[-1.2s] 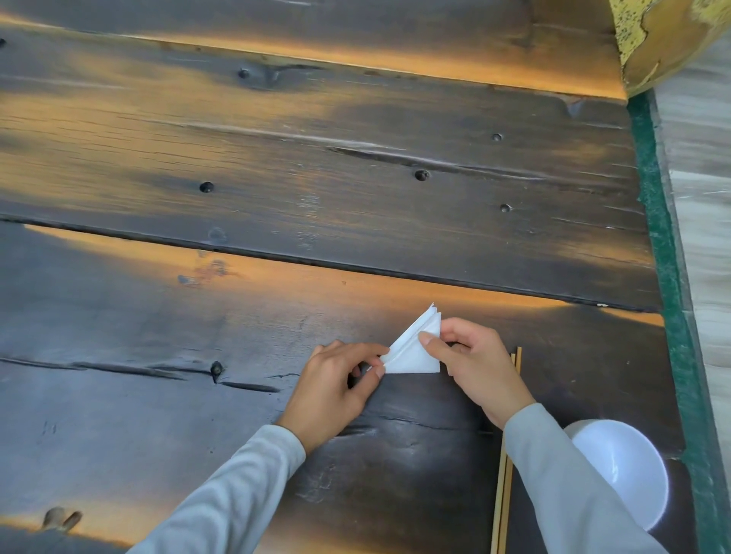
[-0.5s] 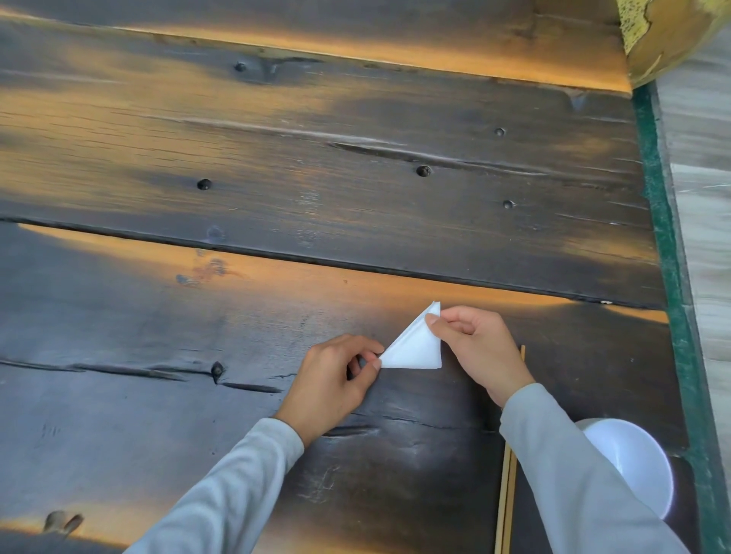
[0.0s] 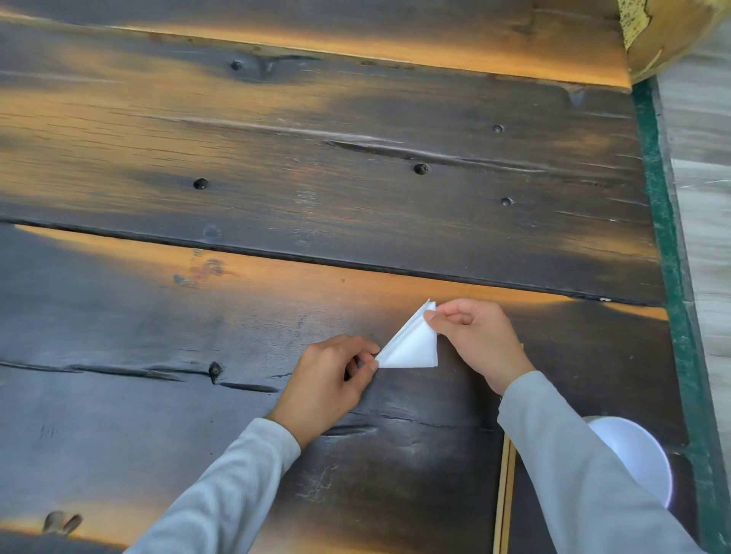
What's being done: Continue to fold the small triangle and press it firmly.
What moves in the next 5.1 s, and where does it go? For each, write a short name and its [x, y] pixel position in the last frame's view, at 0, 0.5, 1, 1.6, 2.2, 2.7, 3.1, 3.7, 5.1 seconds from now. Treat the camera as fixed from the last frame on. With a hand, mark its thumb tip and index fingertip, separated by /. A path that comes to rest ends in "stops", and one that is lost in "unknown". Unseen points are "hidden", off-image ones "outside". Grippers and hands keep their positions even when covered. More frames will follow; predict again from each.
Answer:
left hand: [372, 361]/[380, 353] [372, 359]/[377, 351] [369, 362]/[371, 349] [371, 364]/[359, 352] [384, 360]/[398, 308] [387, 363]/[425, 318] [389, 363]/[427, 308] [389, 363]/[431, 295] [378, 373]/[431, 295]
right hand: [426, 311]/[428, 318] [424, 308]/[428, 318] [423, 308]/[427, 318] [422, 306]/[430, 317] [425, 311]/[437, 315] [423, 310]/[436, 315] [424, 300]/[433, 312] [440, 272]/[438, 310] [388, 408]/[430, 352]

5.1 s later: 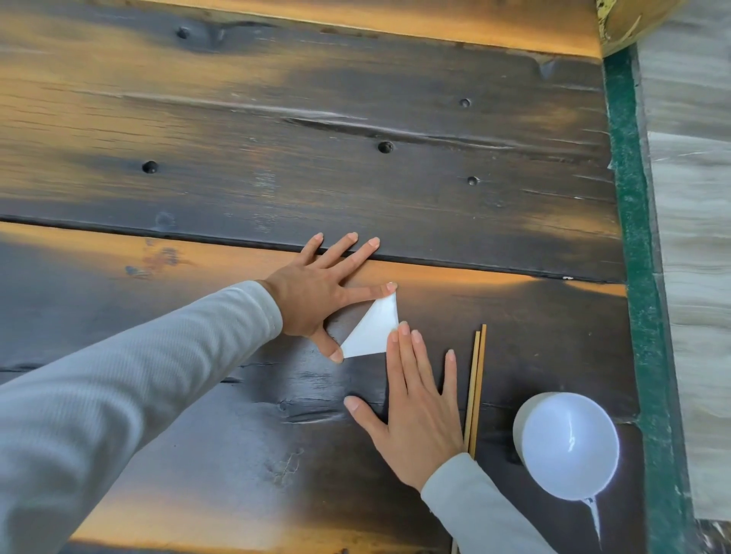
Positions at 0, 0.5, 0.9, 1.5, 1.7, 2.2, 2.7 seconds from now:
white folded paper napkin: [376, 331] [375, 330] [379, 327] [378, 337] [391, 361] [419, 411] [425, 421]
left hand: [343, 358]/[394, 279] [342, 359]/[395, 279] [344, 360]/[394, 280] [346, 360]/[403, 284] [356, 382]/[420, 309] [383, 434]/[452, 363] [391, 444]/[456, 370]
right hand: [352, 393]/[395, 335] [349, 394]/[390, 337] [318, 402]/[358, 337] [336, 405]/[383, 342] [343, 431]/[396, 369] [364, 496]/[412, 424] [377, 504]/[422, 432]

